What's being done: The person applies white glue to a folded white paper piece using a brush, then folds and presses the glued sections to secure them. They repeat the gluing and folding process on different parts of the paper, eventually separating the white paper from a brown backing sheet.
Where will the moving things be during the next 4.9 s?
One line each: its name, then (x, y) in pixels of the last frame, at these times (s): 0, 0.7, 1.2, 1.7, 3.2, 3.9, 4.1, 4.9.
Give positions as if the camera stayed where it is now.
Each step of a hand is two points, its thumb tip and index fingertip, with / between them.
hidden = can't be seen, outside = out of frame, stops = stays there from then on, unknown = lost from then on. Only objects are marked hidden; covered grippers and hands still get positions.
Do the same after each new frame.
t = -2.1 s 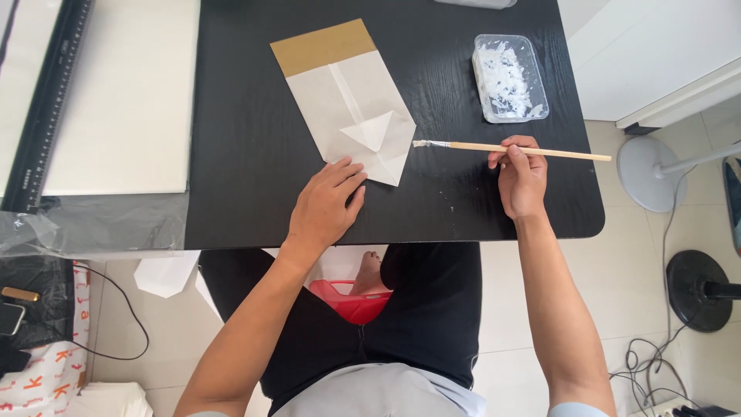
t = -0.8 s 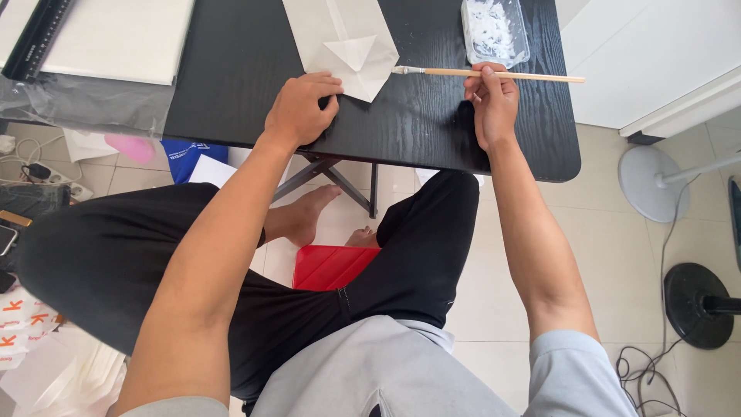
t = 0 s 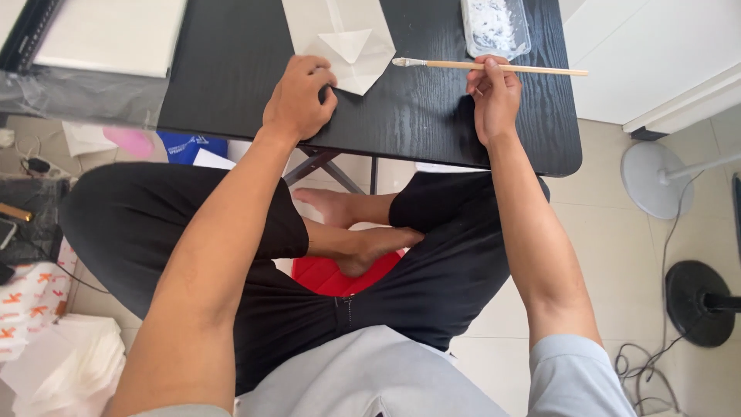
folded white paper bag with brown band: (336, 16) (341, 7) (330, 2) outside outside outside outside outside
long wooden brush: (490, 67) (500, 60) (499, 62) (490, 67) (489, 63) (475, 59) stops
left hand: (327, 95)/(332, 87) (327, 86)/(335, 74) (330, 92)/(338, 70) (330, 86)/(333, 72) (333, 88)/(335, 73) (337, 86)/(338, 70) stops
right hand: (492, 63)/(480, 62) (500, 51)/(489, 55) (497, 55)/(486, 58) (495, 60)/(483, 62) (486, 58)/(480, 61) (473, 59)/(469, 56) (474, 58)/(470, 58) (458, 61)/(455, 64)

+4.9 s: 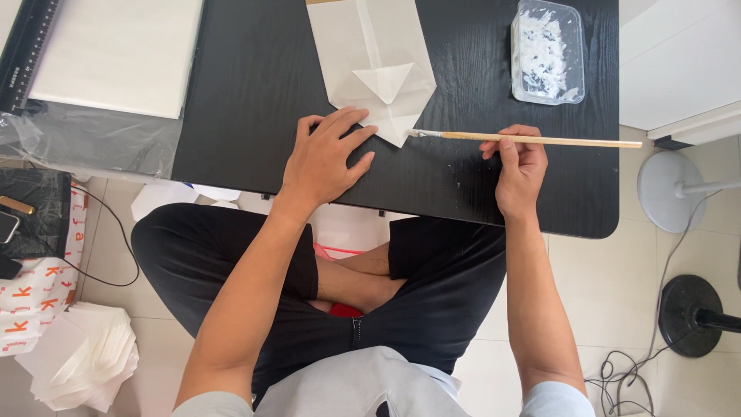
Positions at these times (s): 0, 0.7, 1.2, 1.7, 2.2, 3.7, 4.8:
right hand: (506, 135)/(501, 135) (507, 135)/(503, 134) (506, 135)/(501, 137) (503, 134)/(499, 142) (493, 142)/(493, 140) stops

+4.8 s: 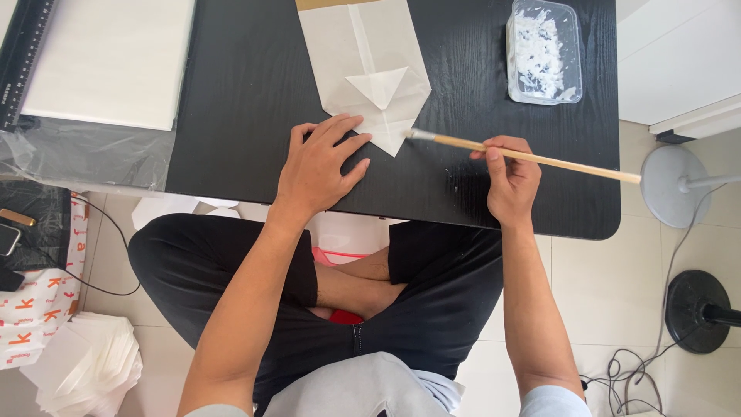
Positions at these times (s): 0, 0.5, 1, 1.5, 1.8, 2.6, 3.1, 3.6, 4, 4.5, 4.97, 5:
long wooden brush: (522, 155) (518, 158) (528, 160) (538, 166) (535, 169) (518, 179) (511, 180) (502, 183) (512, 177) (518, 176) (512, 179) (512, 179)
left hand: (369, 160)/(369, 140) (369, 160)/(369, 139) (367, 162)/(367, 139) (406, 152)/(406, 124) (411, 150)/(416, 125) stops
right hand: (491, 145)/(484, 146) (485, 150)/(479, 150) (500, 146)/(493, 145) (521, 147)/(519, 143) (510, 148)/(512, 151) (497, 151)/(492, 148) (483, 154)/(483, 150) (478, 155)/(479, 151) (488, 152)/(488, 147) stops

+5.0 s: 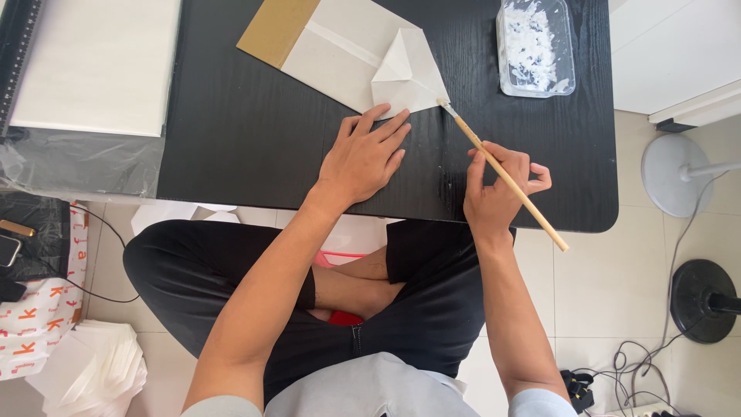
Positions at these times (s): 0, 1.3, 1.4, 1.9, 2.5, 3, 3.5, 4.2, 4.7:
long wooden brush: (502, 174) (532, 156) (533, 153) (516, 141) (511, 152) (501, 169) (509, 166) (489, 170) (517, 165)
left hand: (402, 149)/(406, 126) (341, 155)/(349, 130) (335, 153)/(342, 131) (337, 148)/(339, 130) (337, 147)/(340, 130) (336, 148)/(340, 131) (337, 148)/(341, 131) stops
right hand: (480, 147)/(478, 141) (513, 146)/(513, 141) (510, 141)/(508, 140) (494, 129)/(487, 134) (471, 137)/(474, 142) (457, 154)/(458, 157) (472, 147)/(472, 150) (449, 153)/(448, 154) (486, 146)/(489, 149)

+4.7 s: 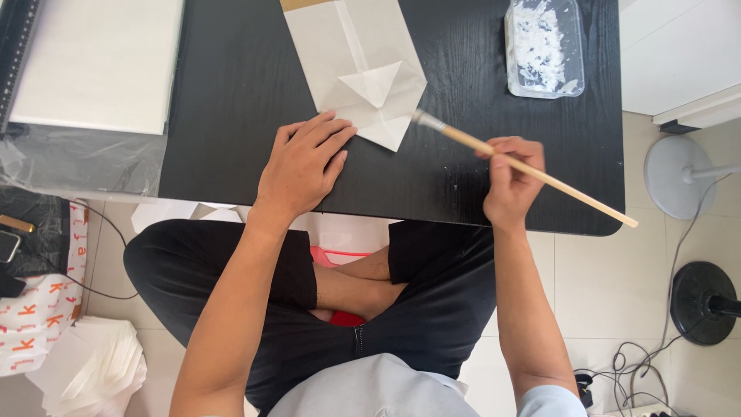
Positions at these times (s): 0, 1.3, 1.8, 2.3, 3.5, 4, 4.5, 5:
folded white paper bag with brown band: (355, 50) (358, 86) (360, 86) (362, 90) (355, 75) (352, 79) (357, 72) (356, 75)
long wooden brush: (524, 169) (559, 79) (567, 87) stops
left hand: (347, 152)/(353, 132) (372, 199)/(353, 146) (359, 163)/(347, 139) (359, 153)/(362, 135) (351, 152)/(371, 127) (360, 171)/(362, 152) (366, 188)/(351, 153) (364, 184)/(355, 150)
right hand: (494, 150)/(496, 152) (587, 148)/(607, 74) (660, 155)/(710, 117) (401, 205)/(389, 183) (359, 201)/(385, 154) (361, 206)/(383, 158) stops

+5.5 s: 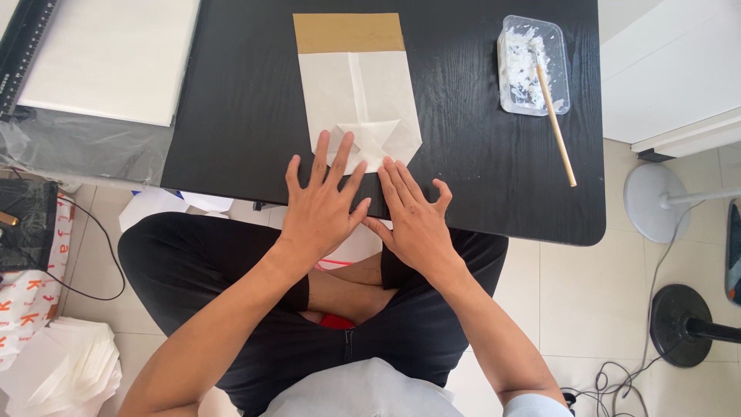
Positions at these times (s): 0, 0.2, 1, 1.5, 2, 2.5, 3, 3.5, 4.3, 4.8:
long wooden brush: (552, 114) (552, 114) (552, 114) (552, 114) (583, 93) (573, 104) (604, 103) (635, 98) (638, 56) (644, 50)
left hand: (367, 199)/(361, 167) (367, 202)/(353, 168) (369, 205)/(354, 168) (364, 165)/(351, 148) (356, 165)/(355, 129) (375, 156)/(362, 125) (367, 153)/(368, 127) (363, 153)/(365, 123) stops
right hand: (361, 218)/(381, 169) (362, 218)/(383, 170) (362, 200)/(372, 150) (503, 157)/(541, 145) (589, 100)/(596, 84) (567, 102)/(568, 93) (594, 100)/(595, 85) (623, 93)/(618, 87) (625, 56)/(619, 51) (629, 49)/(626, 45)

